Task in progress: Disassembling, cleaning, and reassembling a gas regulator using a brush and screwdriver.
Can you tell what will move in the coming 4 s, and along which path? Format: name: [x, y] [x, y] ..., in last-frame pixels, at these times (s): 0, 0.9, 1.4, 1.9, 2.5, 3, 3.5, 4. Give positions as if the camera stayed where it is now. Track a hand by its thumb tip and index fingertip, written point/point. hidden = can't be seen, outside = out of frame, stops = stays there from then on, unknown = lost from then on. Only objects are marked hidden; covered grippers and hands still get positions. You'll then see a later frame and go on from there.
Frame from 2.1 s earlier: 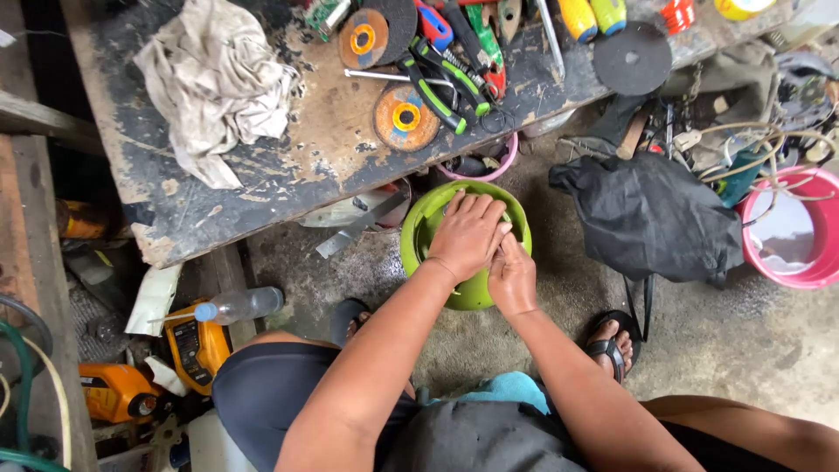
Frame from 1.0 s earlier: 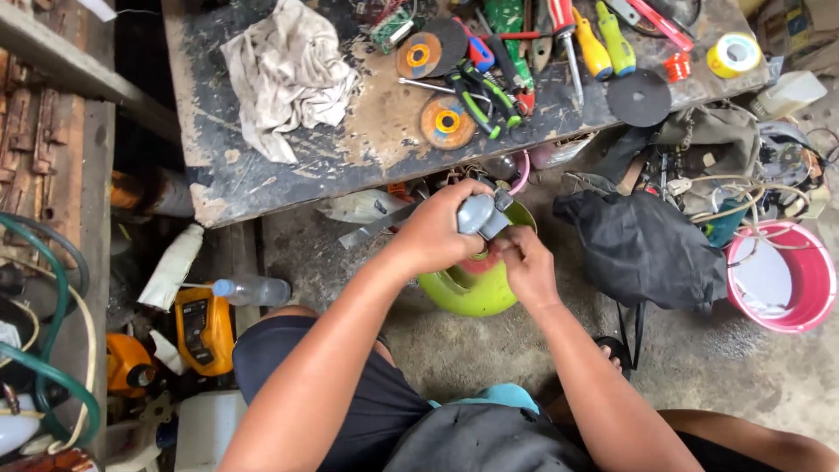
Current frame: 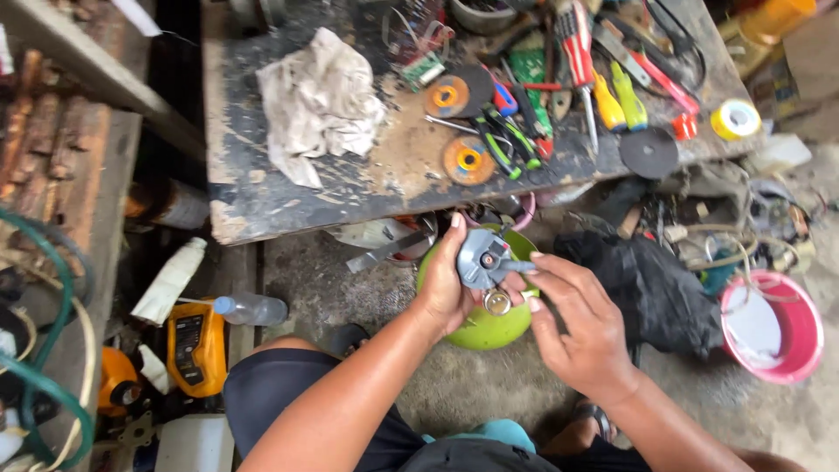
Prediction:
gray gas regulator with gauge: [484, 260] [507, 269] [507, 278] [509, 266] [503, 268] [500, 270] [503, 275] [501, 269]
left hand: [457, 215]/[486, 234] [485, 231]/[509, 255] [482, 237]/[511, 271] [488, 221]/[519, 246] [483, 232]/[521, 250] [474, 231]/[520, 260] [480, 233]/[529, 269] [470, 228]/[500, 253]
right hand: [537, 299]/[529, 273] [537, 296]/[534, 260] [529, 305]/[527, 266] [542, 299]/[579, 250] [526, 312]/[542, 271] [554, 297]/[560, 268] [552, 294]/[549, 286] [524, 317]/[522, 301]

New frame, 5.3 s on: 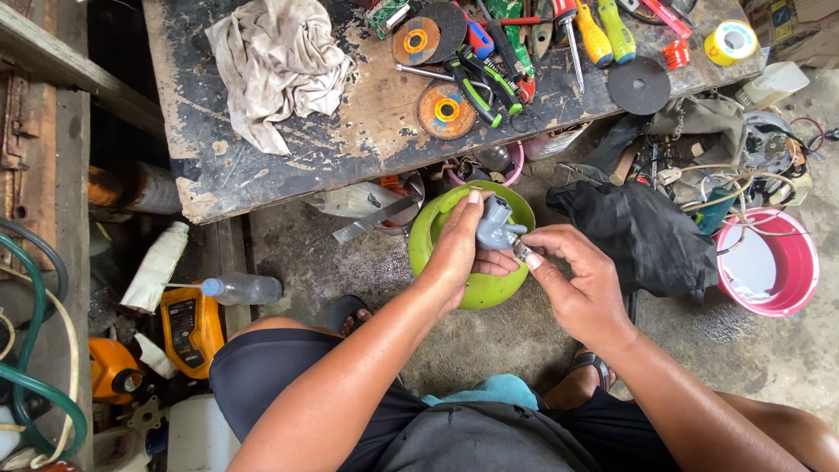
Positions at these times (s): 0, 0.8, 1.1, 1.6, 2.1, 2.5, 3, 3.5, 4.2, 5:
gray gas regulator with gauge: [496, 224] [522, 243] [521, 242] [449, 160] [336, 95] [315, 91] [305, 93] [333, 93] [236, 94] [242, 86]
small round white cap: hidden [516, 250] [526, 243] [446, 160] [337, 92] [314, 87] [304, 90] [339, 92] [237, 89] [236, 81]
left hand: [475, 194]/[490, 197] [505, 216]/[508, 250] [535, 238]/[530, 201] [456, 165]/[453, 149] [339, 97]/[341, 89] [314, 91]/[315, 80] [305, 91]/[309, 83] [340, 97]/[324, 76] [240, 98]/[217, 89] [226, 75]/[247, 86]
right hand: [529, 255]/[521, 240] [548, 241]/[539, 233] [554, 235]/[543, 230] [558, 202]/[556, 183] [583, 98]/[575, 92] [459, 80]/[453, 74] [543, 46]/[540, 39] [511, 59]/[525, 55] [483, 124]/[496, 90] [494, 85]/[500, 85]

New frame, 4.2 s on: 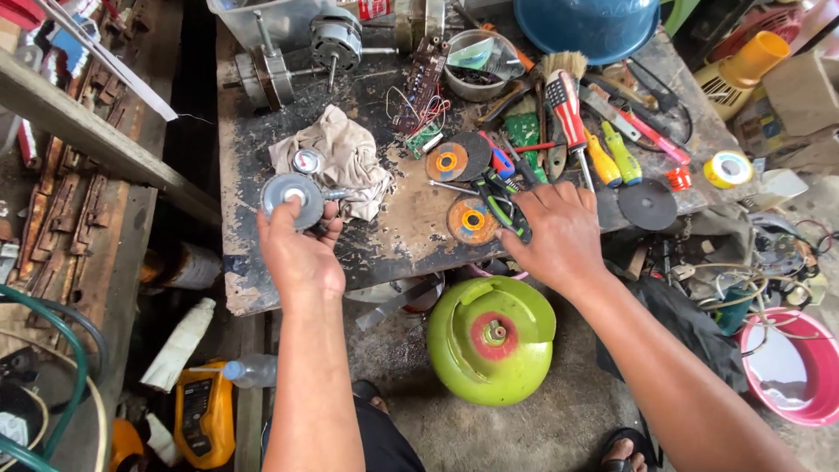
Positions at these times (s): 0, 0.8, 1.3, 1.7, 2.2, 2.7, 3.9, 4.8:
gray gas regulator with gauge: [292, 202] [297, 196] [320, 193] [328, 191] [334, 190] [337, 189] [337, 190] [359, 184]
green and black pliers: [501, 207] [517, 195] [492, 203] stops
small round white cap: [294, 198] [293, 191] [317, 190] [325, 189] [333, 189] [336, 187] [336, 187] [359, 183]
slim dark gray hand tool: [524, 169] [524, 169] [524, 169] [524, 169] [544, 173] [525, 175] stops
left hand: [296, 207]/[276, 197] [287, 189]/[301, 194] [309, 184]/[322, 196] [318, 184]/[329, 195] [327, 189]/[321, 191] [331, 188]/[324, 190] [331, 186]/[327, 192] [350, 186]/[357, 176]
right hand: [505, 230]/[517, 202] [516, 200]/[521, 199] [473, 237]/[480, 227] [559, 216]/[557, 213] [551, 190]/[559, 180] [530, 203]/[529, 190] [532, 211]/[551, 186] [705, 117]/[707, 93]

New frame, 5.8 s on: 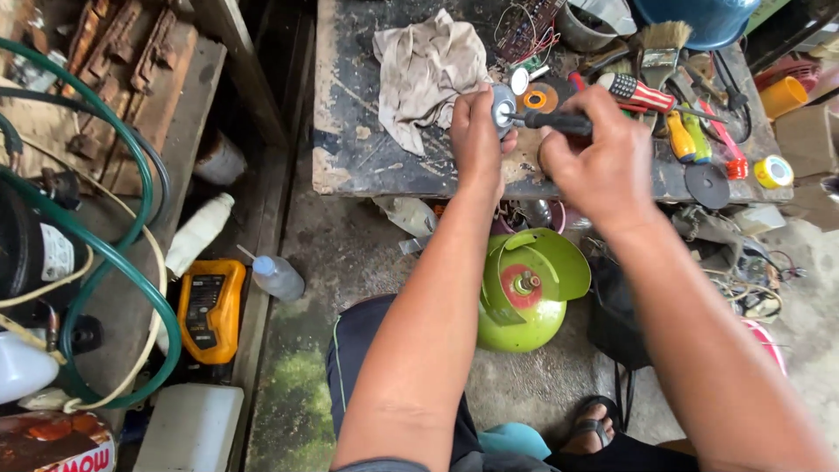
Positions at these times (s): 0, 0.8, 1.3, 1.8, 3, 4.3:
gray gas regulator with gauge: [501, 110] [514, 116] [502, 119] [500, 117] [498, 105] [469, 75]
black handled screwdriver: [557, 122] [557, 135] [552, 131] [556, 109] [618, 112] hidden
small round white cap: [505, 111] [523, 121] [513, 120] [514, 116] [524, 107] [523, 123]
left hand: [486, 86]/[492, 102] [505, 90]/[505, 101] [487, 93]/[491, 105] [491, 98]/[486, 114] [509, 101]/[491, 95] [444, 61]/[451, 64]
right hand: [548, 131]/[562, 115] [571, 148]/[566, 144] [571, 136]/[567, 145] [587, 126]/[563, 119] [596, 115]/[605, 108] [514, 183]/[494, 167]

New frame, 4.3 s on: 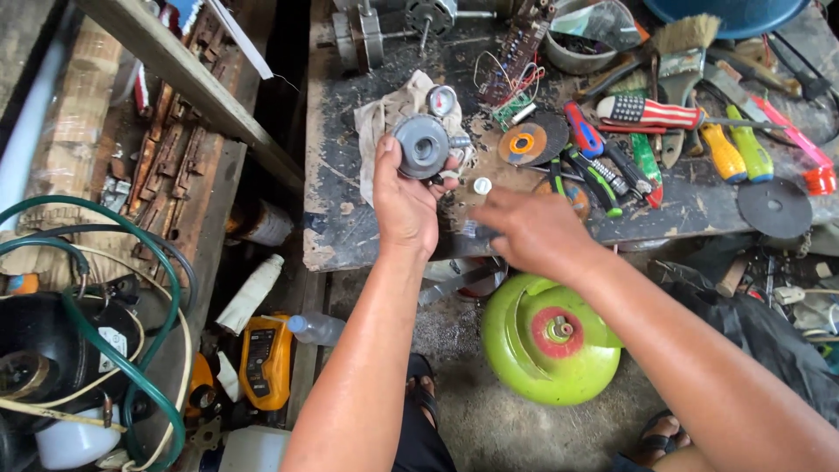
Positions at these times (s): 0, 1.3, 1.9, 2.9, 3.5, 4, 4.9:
gray gas regulator with gauge: [421, 146] [476, 165] [492, 167] [510, 181] [563, 223] [532, 216] [538, 229]
black handled screwdriver: hidden [496, 203] [508, 220] [598, 185] [654, 199] [774, 166] [627, 231]
left hand: [391, 140]/[403, 138] [449, 151]/[465, 152] [471, 156]/[484, 152] [474, 176]/[498, 165] [555, 205]/[566, 200] [540, 212]/[531, 206] [511, 211]/[529, 201]
right hand: [497, 237]/[473, 224] [490, 211]/[472, 173] [507, 230]/[498, 174] [562, 189]/[563, 183] [613, 193]/[620, 181] [704, 154]/[714, 153] [583, 231]/[580, 215]

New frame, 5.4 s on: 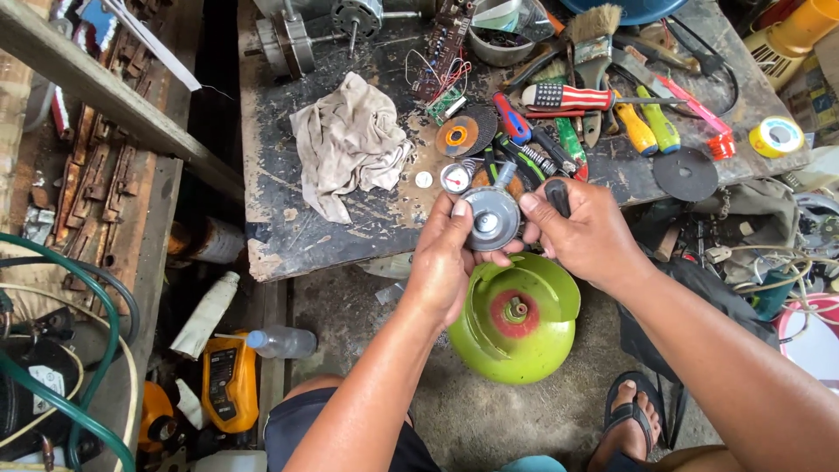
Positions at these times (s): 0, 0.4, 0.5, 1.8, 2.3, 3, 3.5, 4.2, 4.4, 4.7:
gray gas regulator with gauge: [488, 219] [487, 217] [488, 219] [482, 218] [483, 218] [488, 223] [498, 253] [519, 311] stops
black handled screwdriver: [557, 197] [557, 194] [560, 195] [548, 204] [539, 201] [533, 223] [548, 252] [547, 317] stops
left hand: [463, 206]/[478, 200] [476, 206]/[481, 197] [490, 214]/[486, 197] [475, 206]/[481, 193] [472, 201]/[480, 197] [480, 209]/[484, 207] [498, 241]/[498, 238] [523, 300]/[520, 304] stops
right hand: [523, 195]/[526, 222] [521, 198]/[522, 205] [526, 197]/[526, 201] [518, 209]/[517, 210] [520, 205]/[517, 216] [529, 216]/[521, 215] [534, 261]/[528, 247] [548, 330]/[552, 317] [549, 323]/[554, 317] [548, 320]/[554, 320]

